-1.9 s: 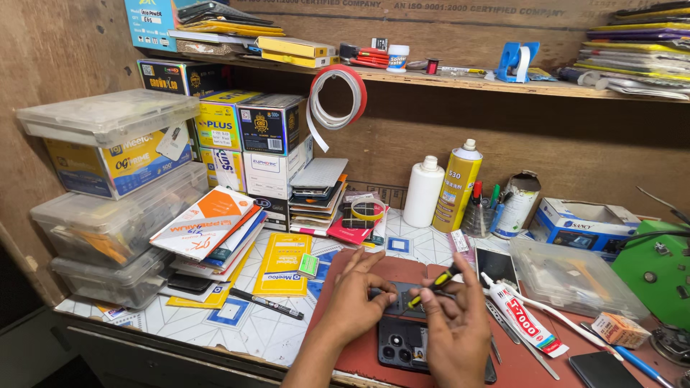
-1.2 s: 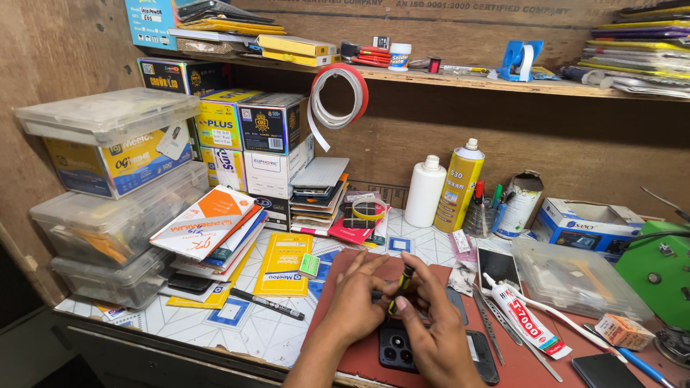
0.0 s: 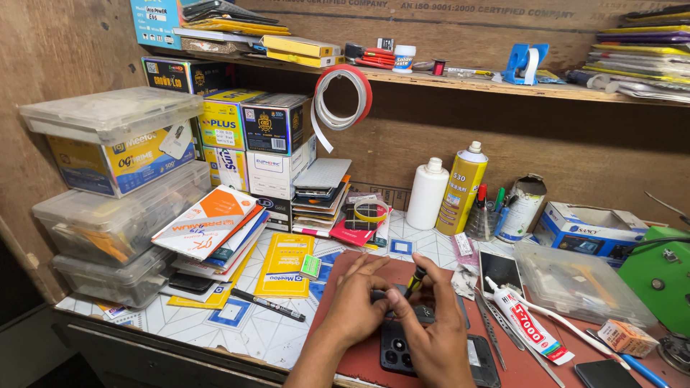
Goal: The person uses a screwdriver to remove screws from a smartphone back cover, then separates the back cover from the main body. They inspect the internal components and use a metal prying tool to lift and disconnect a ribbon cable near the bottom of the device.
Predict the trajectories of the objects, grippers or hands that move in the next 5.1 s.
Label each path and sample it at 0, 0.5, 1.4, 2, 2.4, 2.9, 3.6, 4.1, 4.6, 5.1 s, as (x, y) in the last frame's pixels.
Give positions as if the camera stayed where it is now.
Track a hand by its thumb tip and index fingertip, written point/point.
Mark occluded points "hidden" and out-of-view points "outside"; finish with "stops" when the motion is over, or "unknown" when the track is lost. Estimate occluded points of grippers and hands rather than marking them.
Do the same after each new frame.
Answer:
yellow and black screwdriver: (411, 287) (414, 289) (449, 285) (412, 288) (405, 285) (407, 286) (416, 286) (413, 287) (419, 286) (413, 289)
right hand: (396, 298)/(419, 258) (409, 299)/(425, 255) (443, 288)/(476, 258) (409, 298)/(424, 260) (402, 301)/(413, 257) (392, 298)/(412, 260) (400, 297)/(425, 256) (409, 297)/(422, 256) (416, 297)/(433, 255) (410, 299)/(423, 256)

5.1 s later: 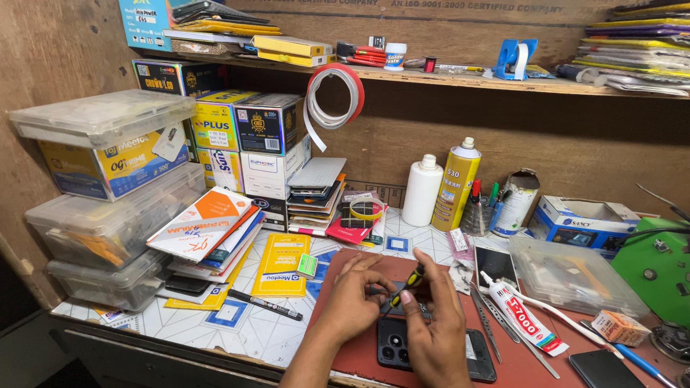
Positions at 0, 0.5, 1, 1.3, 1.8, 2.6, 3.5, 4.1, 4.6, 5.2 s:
yellow and black screwdriver: (409, 285) (403, 281) (420, 281) (424, 282) (434, 281) (480, 313) (498, 362) hidden hidden hidden
black smartphone: (434, 349) (434, 349) (434, 349) (434, 349) (434, 349) (434, 349) (437, 350) (431, 331) (441, 303) (459, 312)
left hand: (381, 302)/(393, 292) (379, 299)/(391, 286) (379, 306)/(391, 305) (389, 307)/(389, 307) (394, 312)/(391, 309) (395, 305)/(396, 296) (393, 291)/(386, 291) (387, 284)/(390, 287) (376, 266)/(381, 251) (409, 298)/(423, 262)
right hand: (406, 294)/(418, 252) (391, 294)/(408, 255) (415, 289)/(441, 246) (418, 287)/(441, 249) (428, 285)/(453, 252) (491, 308)/(500, 294) (460, 387)/(464, 328) (440, 354)/(430, 306) (456, 292)/(448, 279) (471, 296)/(455, 285)

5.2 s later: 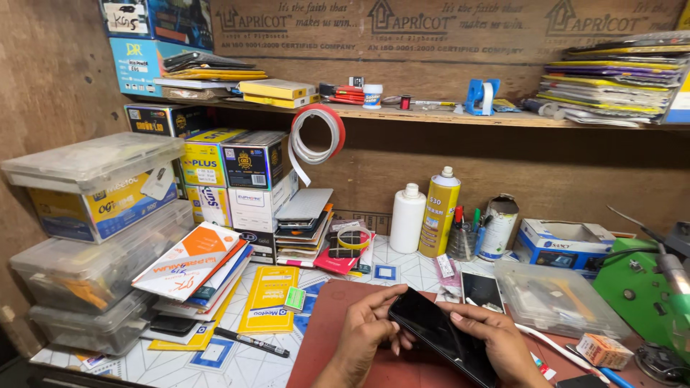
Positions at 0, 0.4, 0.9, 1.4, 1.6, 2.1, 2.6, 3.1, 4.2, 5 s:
black smartphone: (444, 336) (446, 337) (446, 334) (442, 333) (440, 332) (437, 332) (439, 328) (425, 324) (399, 312) (345, 288)
grey phone back cover: hidden hidden hidden hidden hidden hidden hidden hidden (437, 328) (397, 314)
left hand: (393, 324)/(406, 288) (402, 327)/(407, 289) (404, 324)/(408, 287) (401, 318)/(404, 287) (401, 320)/(404, 290) (393, 310)/(401, 289) (406, 317)/(400, 285) (426, 336)/(416, 296) (417, 334)/(398, 281) (361, 292)/(341, 265)
right hand: (455, 319)/(440, 309) (460, 319)/(443, 311) (461, 319)/(446, 309) (457, 319)/(446, 309) (455, 318)/(444, 310) (454, 320)/(442, 309) (454, 316)/(443, 304) (432, 316)/(430, 305) (434, 334)/(434, 328) (404, 331)/(421, 300)

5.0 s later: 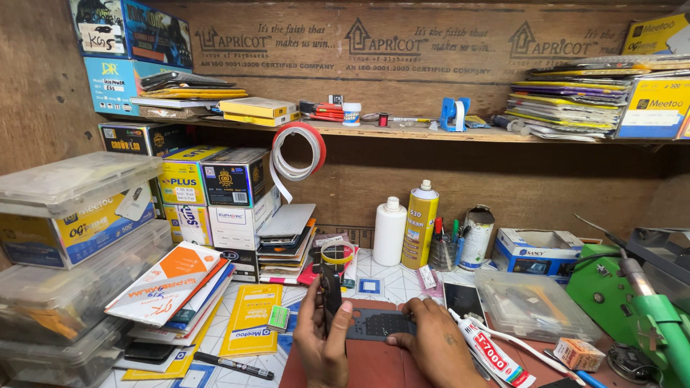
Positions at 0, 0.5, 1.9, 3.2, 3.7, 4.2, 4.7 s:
black smartphone: (330, 302) (374, 317) (391, 330) stops
left hand: (345, 305)/(325, 279) (392, 331)/(370, 286) (402, 357)/(388, 300) stops
right hand: (389, 342)/(405, 311) (437, 352)/(440, 333) (421, 343)/(411, 346) (425, 339)/(420, 336) (422, 341)/(418, 341) stops

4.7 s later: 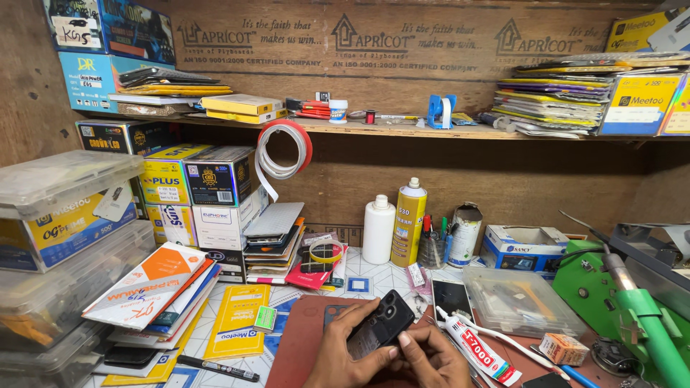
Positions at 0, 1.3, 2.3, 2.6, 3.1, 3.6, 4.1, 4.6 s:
black smartphone: (378, 328) (378, 329) (386, 331) (390, 337) (382, 329) (379, 329) (391, 336) (392, 335)
left hand: (391, 355)/(377, 303) (393, 356)/(379, 309) (393, 359)/(372, 297) (398, 365)/(380, 300) (392, 356)/(367, 297) (363, 329)/(364, 285) (350, 321)/(348, 308) (346, 330)/(351, 309)
right hand: (408, 340)/(402, 340) (412, 339)/(405, 339) (414, 340)/(413, 342) (416, 340)/(418, 351) (432, 340)/(418, 338) (361, 378)/(391, 304) (393, 380)/(415, 314) (391, 376)/(421, 314)

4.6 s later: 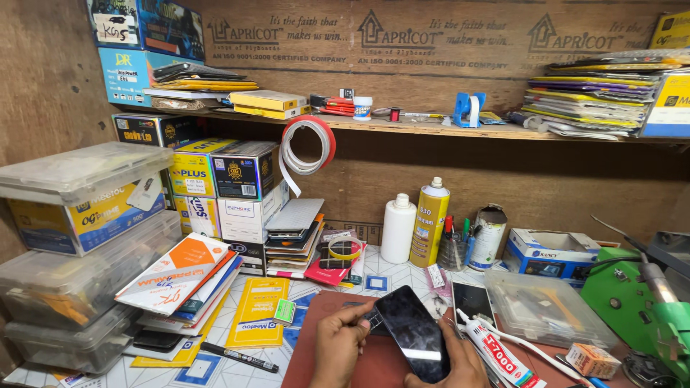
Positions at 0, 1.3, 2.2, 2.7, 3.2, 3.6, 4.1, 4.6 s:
black smartphone: (413, 334) (403, 332) (404, 329) (406, 328) (407, 331) (409, 330) (411, 328) (431, 325)
left hand: (367, 327)/(371, 306) (360, 323)/(371, 293) (369, 321)/(377, 295) (370, 319)/(374, 289) (369, 312)/(375, 290) (370, 315)/(375, 290) (383, 329)/(366, 279) (409, 344)/(409, 336)
right hand: (411, 376)/(443, 315) (422, 361)/(426, 322) (430, 346)/(429, 321) (423, 351)/(431, 319) (407, 369)/(427, 318) (403, 371)/(427, 311) (421, 346)/(433, 316) (443, 341)/(444, 314)

